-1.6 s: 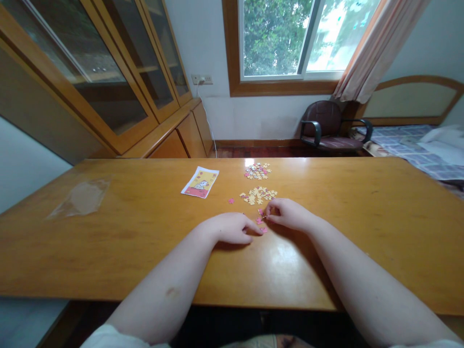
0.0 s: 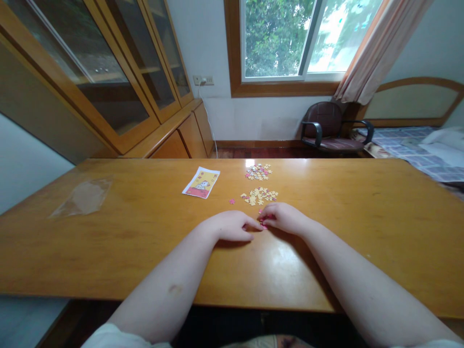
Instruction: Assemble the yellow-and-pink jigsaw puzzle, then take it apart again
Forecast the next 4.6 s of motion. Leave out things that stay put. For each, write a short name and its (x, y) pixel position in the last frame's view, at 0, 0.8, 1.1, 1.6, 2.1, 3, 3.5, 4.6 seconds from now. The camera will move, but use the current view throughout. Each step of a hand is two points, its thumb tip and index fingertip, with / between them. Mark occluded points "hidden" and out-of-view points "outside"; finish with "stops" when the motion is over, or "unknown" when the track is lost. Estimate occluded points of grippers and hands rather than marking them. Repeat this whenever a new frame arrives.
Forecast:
left hand: (251, 238)/(265, 231) (251, 239)/(264, 231) (251, 239)/(264, 231) (250, 238)/(264, 231) (252, 239)/(265, 230) (250, 238)/(265, 231) (249, 238)/(264, 231) (259, 216)/(257, 217)
right hand: (262, 223)/(258, 223) (269, 213)/(264, 215) (268, 214)/(259, 217) (269, 212)/(263, 215) (265, 214)/(263, 216) (262, 216)/(263, 218) (269, 218)/(267, 217) (255, 217)/(261, 215)

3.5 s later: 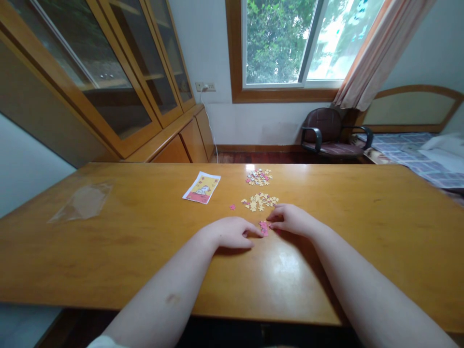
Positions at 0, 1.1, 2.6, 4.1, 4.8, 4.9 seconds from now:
pink jigsaw piece: (269, 223) (259, 222) (257, 230) stops
pink jigsaw piece: hidden hidden hidden (278, 229) (276, 229) (269, 224)
left hand: (250, 245)/(265, 238) (260, 223)/(259, 223) (258, 234)/(256, 233) (241, 213)/(243, 215) (248, 222)/(251, 219) (251, 222)/(254, 217)
right hand: (270, 225)/(268, 223) (256, 224)/(262, 221) (264, 235)/(261, 226) (278, 221)/(277, 218) (276, 232)/(277, 230) (270, 227)/(272, 226)

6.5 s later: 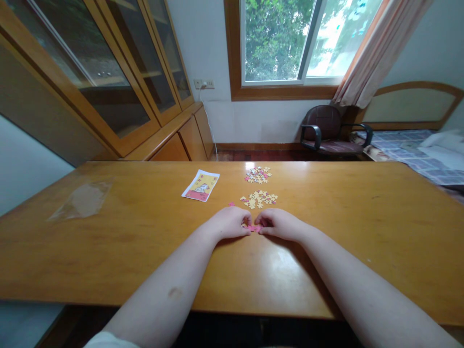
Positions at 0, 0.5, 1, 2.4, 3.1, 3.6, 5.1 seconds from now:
pink jigsaw piece: (231, 204) (231, 204) hidden (232, 208) (256, 212) (253, 217) (243, 219)
left hand: (251, 232)/(249, 228) (251, 233)/(250, 227) (236, 208)/(237, 207) (233, 209)/(234, 209) (256, 214)/(253, 212) (249, 215)/(248, 209) (244, 224)/(242, 217)
right hand: (260, 232)/(257, 227) (260, 230)/(257, 228) (260, 230)/(255, 231) (257, 225)/(258, 229) (254, 223)/(256, 217) (255, 221)/(256, 218) (251, 228)/(252, 226)

